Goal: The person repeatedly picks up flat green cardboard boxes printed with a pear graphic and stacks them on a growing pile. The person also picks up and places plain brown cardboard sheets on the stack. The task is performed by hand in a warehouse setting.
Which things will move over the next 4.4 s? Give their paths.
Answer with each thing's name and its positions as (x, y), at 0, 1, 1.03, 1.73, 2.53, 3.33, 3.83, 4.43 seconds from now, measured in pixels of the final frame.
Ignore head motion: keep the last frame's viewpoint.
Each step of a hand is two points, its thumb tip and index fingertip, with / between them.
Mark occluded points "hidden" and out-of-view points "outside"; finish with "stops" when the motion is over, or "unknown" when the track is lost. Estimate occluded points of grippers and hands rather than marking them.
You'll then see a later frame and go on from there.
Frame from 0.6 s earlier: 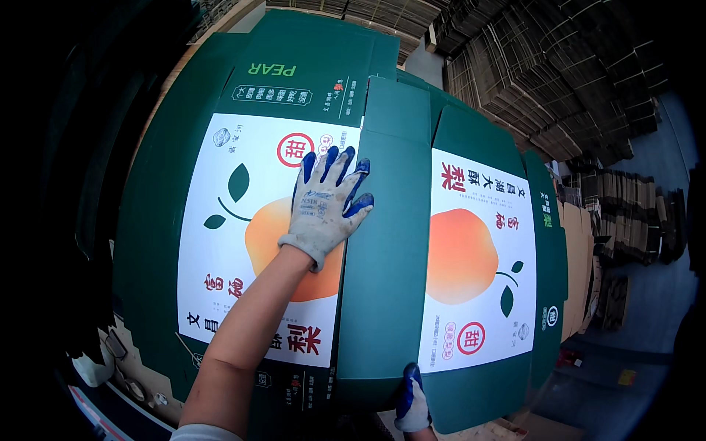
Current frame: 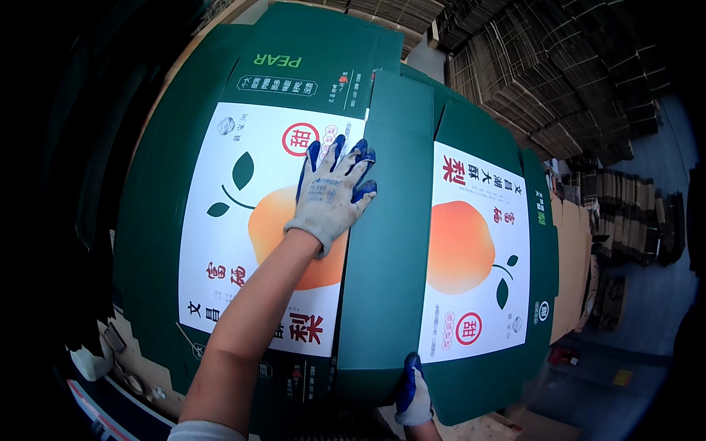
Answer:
flat green pear-printed cardboard box sheet: (450, 245) (453, 239) (452, 238) (447, 239) (436, 235) (444, 240) stops
left hand: (368, 195)/(363, 161) (380, 178)/(371, 143) (380, 178)/(371, 143) (382, 175)/(374, 141) (352, 346)/(346, 310) (354, 346)/(351, 317) (356, 343)/(352, 316) unknown
right hand: (406, 371)/(397, 364) (409, 368)/(405, 363) (409, 368)/(405, 362) (399, 366)/(403, 353) (384, 390)/(388, 378) (334, 215)/(362, 168) (330, 142)/(357, 102) (430, 303)/(408, 287)

